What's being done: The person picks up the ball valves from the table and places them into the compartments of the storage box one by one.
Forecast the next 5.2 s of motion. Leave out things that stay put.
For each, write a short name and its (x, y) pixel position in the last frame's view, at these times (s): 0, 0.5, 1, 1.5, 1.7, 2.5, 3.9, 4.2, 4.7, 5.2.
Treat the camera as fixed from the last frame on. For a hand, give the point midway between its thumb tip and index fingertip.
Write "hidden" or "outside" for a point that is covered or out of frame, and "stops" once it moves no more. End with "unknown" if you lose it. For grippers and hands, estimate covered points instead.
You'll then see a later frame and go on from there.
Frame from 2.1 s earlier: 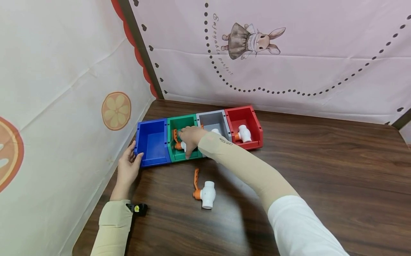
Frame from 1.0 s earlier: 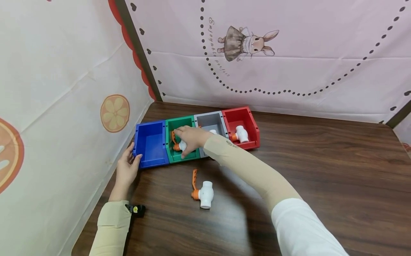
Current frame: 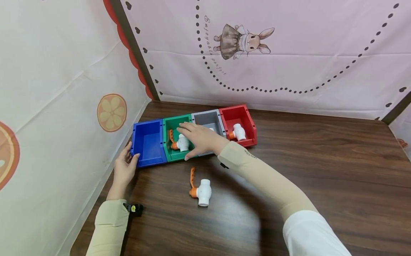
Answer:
white ball valve with orange handle: (202, 192) (202, 192) (202, 192) (202, 192) (202, 192) (202, 192) (201, 192) (198, 187) (184, 174) (169, 164)
right hand: (178, 144) (184, 155) (189, 167) (194, 177) (195, 183) (198, 195) (197, 195) (195, 189) (180, 176) (166, 165)

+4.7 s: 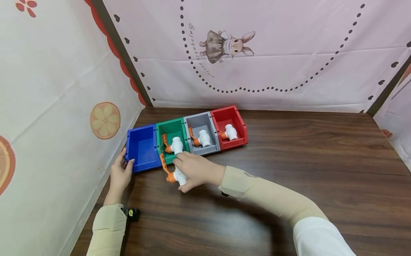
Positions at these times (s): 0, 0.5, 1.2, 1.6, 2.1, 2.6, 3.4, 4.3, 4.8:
white ball valve with orange handle: (178, 176) (163, 166) (150, 155) (142, 156) (142, 152) (143, 150) (146, 152) stops
right hand: (174, 177) (159, 168) (145, 156) (138, 157) (137, 153) (138, 151) (141, 153) stops

